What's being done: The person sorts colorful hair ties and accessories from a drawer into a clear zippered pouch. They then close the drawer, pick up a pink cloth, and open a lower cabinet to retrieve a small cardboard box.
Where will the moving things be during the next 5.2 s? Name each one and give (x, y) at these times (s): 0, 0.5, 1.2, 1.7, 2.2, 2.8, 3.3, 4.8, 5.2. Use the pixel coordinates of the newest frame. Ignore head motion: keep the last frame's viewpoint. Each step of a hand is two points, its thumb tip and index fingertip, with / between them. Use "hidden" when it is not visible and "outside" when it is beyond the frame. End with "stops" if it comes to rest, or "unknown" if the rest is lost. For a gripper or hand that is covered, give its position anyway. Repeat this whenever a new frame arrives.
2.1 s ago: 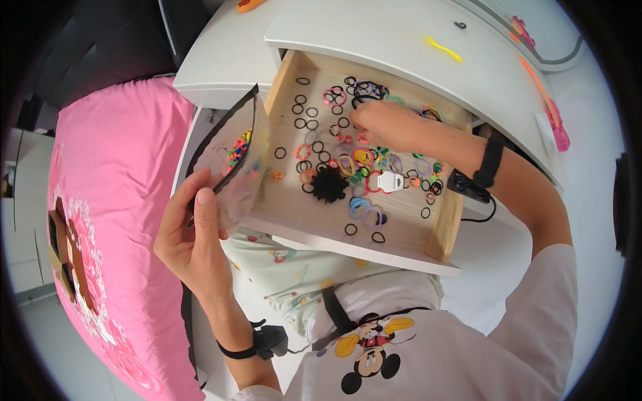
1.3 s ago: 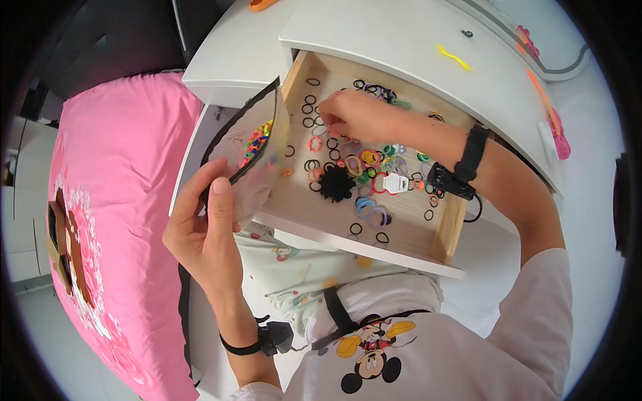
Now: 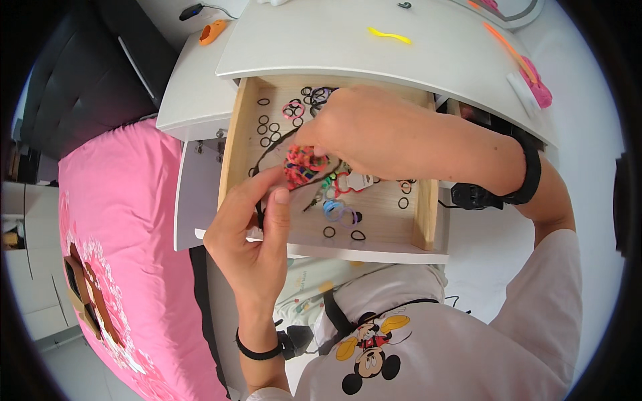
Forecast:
clear zippered pouch: (298, 172) (262, 175) (256, 181) (250, 188) (257, 188) (383, 223) (379, 223) (208, 176) (211, 173)
orange striped hair tie: (403, 150) (403, 150) (403, 150) (403, 150) (388, 146) (392, 254) hidden hidden hidden
lavender hair tie: hidden (379, 157) (379, 157) (379, 157) (379, 157) (379, 157) (379, 157) hidden (389, 145)
left hand: (278, 186)/(274, 174) (239, 197)/(238, 184) (230, 203)/(231, 190) (225, 210)/(226, 197) (253, 220)/(238, 201) (370, 271)/(372, 250) (350, 264)/(357, 245) (196, 218)/(190, 216) (199, 218)/(194, 213)
right hand: (333, 146)/(319, 142) (411, 132)/(407, 132) (411, 162)/(407, 154) (399, 125)/(403, 119) (395, 144)/(397, 140) (406, 251)/(407, 243) (421, 220)/(409, 211) (380, 169)/(361, 164) (395, 144)/(389, 141)

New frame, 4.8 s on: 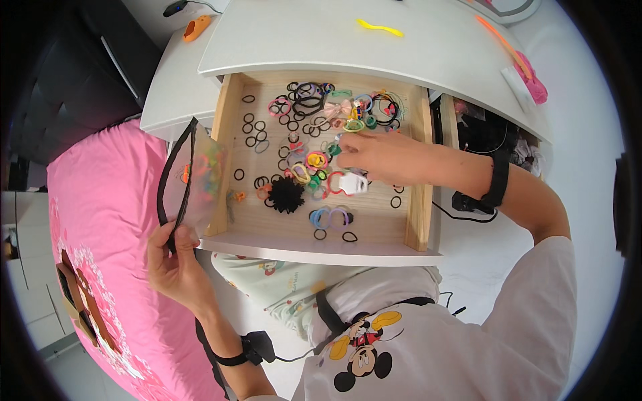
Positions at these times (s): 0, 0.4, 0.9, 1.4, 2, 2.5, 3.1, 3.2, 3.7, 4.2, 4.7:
clear zippered pouch: (193, 180) (195, 178) (200, 175) (206, 177) (337, 200) (338, 218) (209, 187) (209, 188) (207, 189) stops
yellow-green striped hair tie: hidden (365, 160) (365, 160) (356, 180) (340, 215) (347, 215) hidden hidden hidden hidden hidden
lavender hair tie: hidden (382, 143) hidden hidden hidden hidden (387, 156) (387, 156) hidden hidden hidden
bunch of thin black and pastel hair ties: (386, 106) (386, 106) (386, 106) (386, 106) (386, 106) (386, 106) (386, 106) (386, 106) (380, 126) (379, 138) (380, 113)
left hand: (181, 226)/(176, 223) (185, 226)/(179, 220) (189, 224)/(183, 220) (198, 226)/(191, 222) (307, 250)/(308, 241) (309, 256)/(313, 246) (189, 236)/(181, 230) (187, 237)/(179, 231) (185, 241)/(178, 235) stops
right hand: (372, 167)/(352, 162) (388, 141)/(382, 139) (377, 146)/(361, 144) (379, 161)/(374, 157) (356, 232)/(356, 213) (384, 231)/(378, 217) (425, 125)/(410, 110) (422, 125)/(406, 110) (403, 123)/(388, 116) (381, 143)/(384, 143) (384, 106)/(384, 113)

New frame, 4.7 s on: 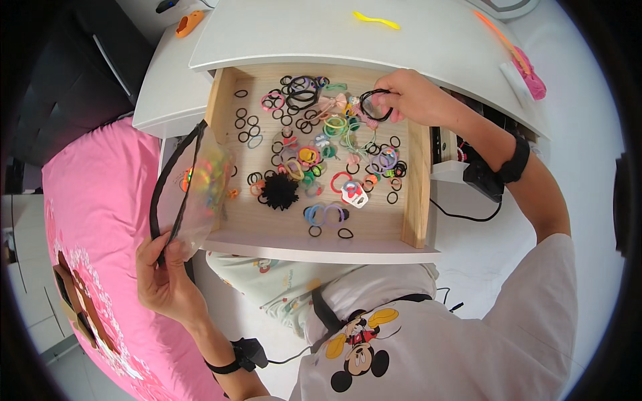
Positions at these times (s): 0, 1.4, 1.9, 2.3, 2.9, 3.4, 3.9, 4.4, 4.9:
clear zippered pouch: (195, 188) (193, 187) (191, 186) (187, 187) (185, 187) (187, 186) (181, 187) (184, 183) (187, 182)
bunch of thin black and pastel hair ties: (375, 106) (379, 118) (388, 124) (348, 179) (297, 145) (371, 112) stops
blue multicolor hair tie: hidden hidden hidden hidden (284, 117) (284, 117) (284, 117) (291, 111) (301, 104)
right hand: (379, 100)/(379, 107) (395, 113)/(396, 105) (388, 115)/(381, 116) (363, 165)/(360, 170) (319, 140)/(323, 138) (381, 103)/(374, 97) (370, 112)/(354, 110) (298, 115)/(298, 113) (300, 118)/(296, 112)

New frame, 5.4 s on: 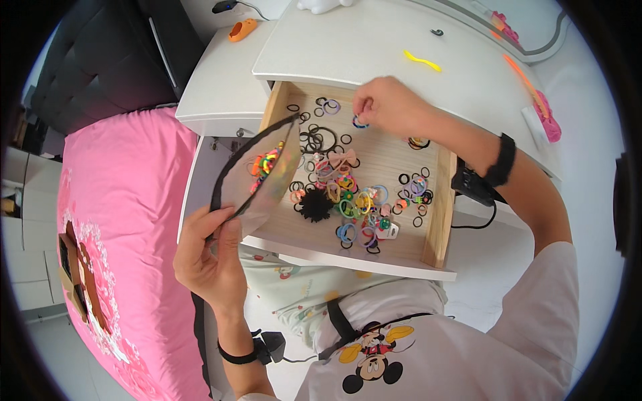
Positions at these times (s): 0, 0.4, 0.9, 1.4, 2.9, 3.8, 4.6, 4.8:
clear zippered pouch: (259, 175) (283, 183) (279, 193) (207, 187) (215, 185) (227, 180) (234, 178) (229, 180)
blue multicolor hair tie: (360, 121) (301, 160) hidden hidden hidden hidden hidden hidden
left hand: (235, 218)/(225, 213) (268, 219)/(263, 211) (251, 222)/(246, 215) (182, 231)/(174, 225) (190, 229)/(183, 224) (201, 223)/(192, 215) (203, 219)/(195, 213) (197, 221)/(190, 214)
right hand: (358, 119)/(358, 114) (312, 155)/(309, 147) (347, 185)/(323, 175) (370, 135)/(355, 125) (387, 173)/(380, 163) (399, 172)/(381, 166) (426, 213)/(418, 214) (436, 198)/(424, 198)

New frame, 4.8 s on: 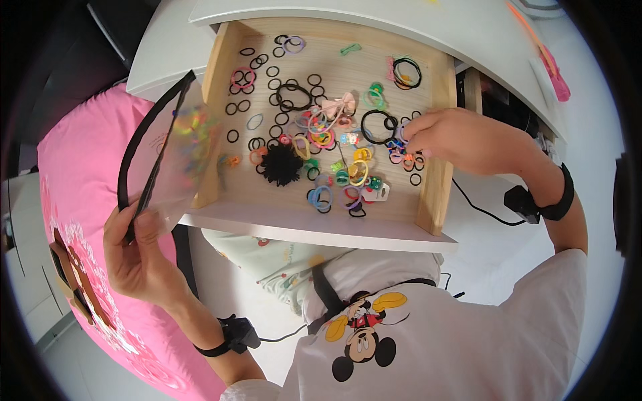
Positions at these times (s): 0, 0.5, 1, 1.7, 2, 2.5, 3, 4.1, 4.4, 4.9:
clear zippered pouch: (171, 152) (172, 152) (203, 129) (250, 122) (293, 162) (296, 157) (196, 154) (195, 157) (193, 160) (179, 163)
blue and orange hair tie: (397, 155) (397, 155) (398, 133) (397, 74) (304, 118) (310, 141) hidden hidden hidden hidden
left hand: (142, 210)/(133, 204) (139, 210)/(131, 203) (160, 197)/(153, 189) (206, 193)/(194, 179) (269, 192)/(259, 178) (252, 196)/(252, 184) (156, 211)/(146, 202) (156, 214)/(148, 206) (155, 219)/(147, 210) (143, 223)/(135, 216)
right hand: (434, 150)/(419, 149) (454, 120)/(437, 112) (404, 152)/(393, 147) (400, 97)/(392, 92) (304, 137)/(309, 117) (324, 155)/(337, 135) (432, 141)/(435, 140) (424, 138)/(430, 133) (477, 48)/(481, 44) (496, 46)/(493, 44)

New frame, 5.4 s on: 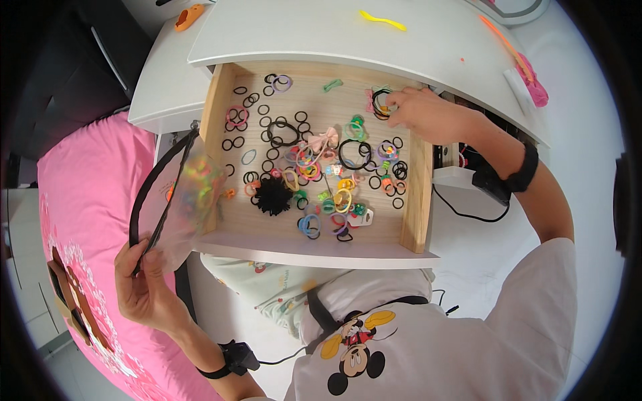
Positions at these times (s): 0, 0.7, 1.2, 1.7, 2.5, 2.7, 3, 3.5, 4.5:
clear zippered pouch: (178, 197) (156, 195) (152, 204) (151, 205) (157, 198) (167, 193) (173, 187) (157, 200) (143, 221)
thin light blue hair tie: (249, 156) (249, 156) (249, 156) (249, 156) (428, 69) (463, 58) (457, 60) stops
left hand: (147, 249)/(142, 243) (131, 253)/(124, 248) (130, 255)/(123, 250) (130, 254)/(125, 249) (132, 254)/(125, 248) (136, 247)/(130, 240) (137, 244)/(132, 236) (131, 254)/(125, 250) (129, 267)/(122, 262)
right hand: (408, 123)/(398, 124) (339, 168)/(314, 164) (276, 152)/(270, 149) (290, 145)/(290, 141) (357, 107)/(364, 105) (461, 58)/(466, 61) (471, 58)/(473, 61) (363, 104)/(346, 95) (271, 122)/(258, 125)

